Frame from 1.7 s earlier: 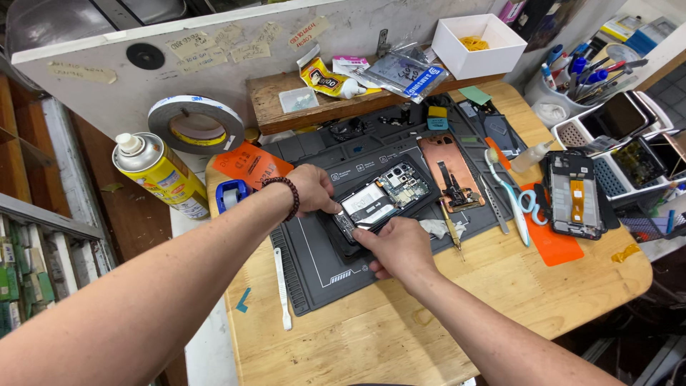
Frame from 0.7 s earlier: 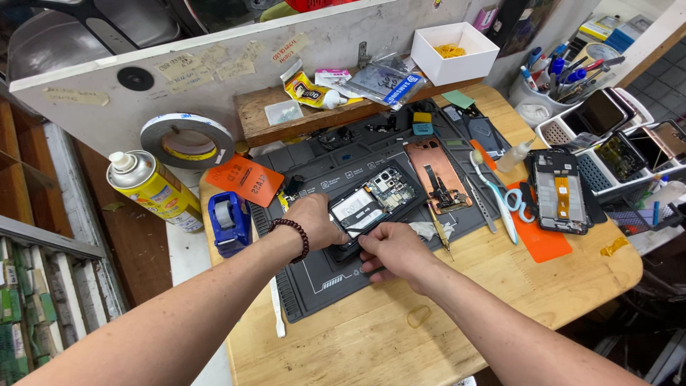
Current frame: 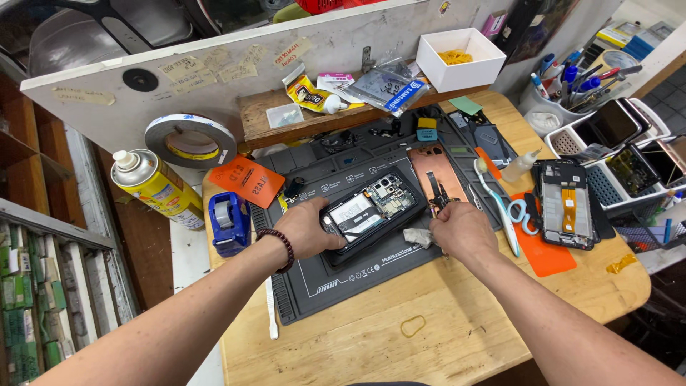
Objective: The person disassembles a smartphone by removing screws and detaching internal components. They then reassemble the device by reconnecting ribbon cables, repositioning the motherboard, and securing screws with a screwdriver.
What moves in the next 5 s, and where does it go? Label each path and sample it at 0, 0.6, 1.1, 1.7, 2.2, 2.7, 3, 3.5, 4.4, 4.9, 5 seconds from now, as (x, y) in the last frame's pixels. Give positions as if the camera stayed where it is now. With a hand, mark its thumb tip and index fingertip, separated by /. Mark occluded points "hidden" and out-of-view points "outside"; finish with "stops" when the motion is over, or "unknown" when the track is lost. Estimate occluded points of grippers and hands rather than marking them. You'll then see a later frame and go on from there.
gold precision screwdriver: (436, 218) (447, 188) (436, 187) (445, 192) (437, 190) (438, 186) (423, 184) (367, 167) (364, 172) (343, 175) (339, 176)
left hand: (343, 247)/(326, 206) (347, 230)/(323, 209) (341, 177)/(346, 171) (340, 181)/(343, 176) (343, 173)/(339, 172) (338, 163)/(340, 159) (302, 187)/(300, 176) (315, 191)/(321, 188) (314, 196)/(316, 193) (302, 216)/(325, 175) (302, 219)/(325, 175)
right hand: (434, 223)/(441, 225) (442, 184)/(438, 190) (426, 184)/(421, 191) (437, 186)/(433, 195) (429, 185)/(424, 192) (434, 181)/(434, 180) (408, 183)/(413, 182) (364, 168)/(372, 140) (354, 175)/(363, 157) (340, 184)/(334, 166) (339, 185)/(332, 167)

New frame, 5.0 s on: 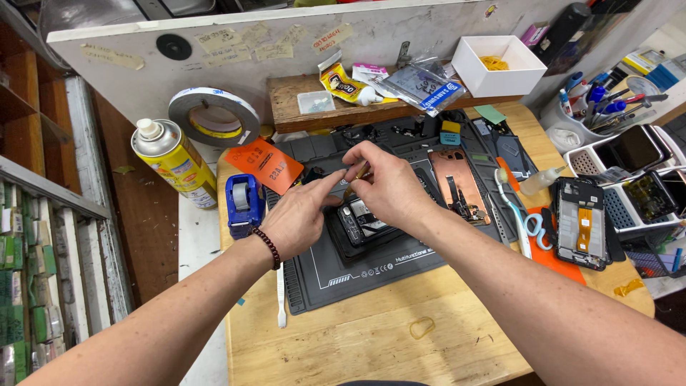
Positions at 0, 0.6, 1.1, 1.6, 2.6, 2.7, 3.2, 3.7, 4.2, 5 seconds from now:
gold precision screwdriver: (360, 174) hidden hidden hidden hidden hidden hidden hidden hidden (424, 191)
left hand: (313, 212)/(341, 170) (344, 231)/(329, 177) (362, 248)/(341, 202) (361, 251)/(341, 208) (360, 249)/(342, 205) (360, 250)/(340, 206) (360, 251)/(338, 206) (360, 251)/(337, 210) (361, 252)/(336, 200) (351, 173)/(358, 170)
right hand: (355, 182)/(350, 163) (344, 189)/(348, 170) (339, 191)/(326, 174) (341, 192)/(330, 175) (341, 195)/(336, 175) (338, 194)/(337, 177) (339, 192)/(340, 174) (338, 193)/(337, 176) (350, 188)/(346, 169) (429, 185)/(429, 179)

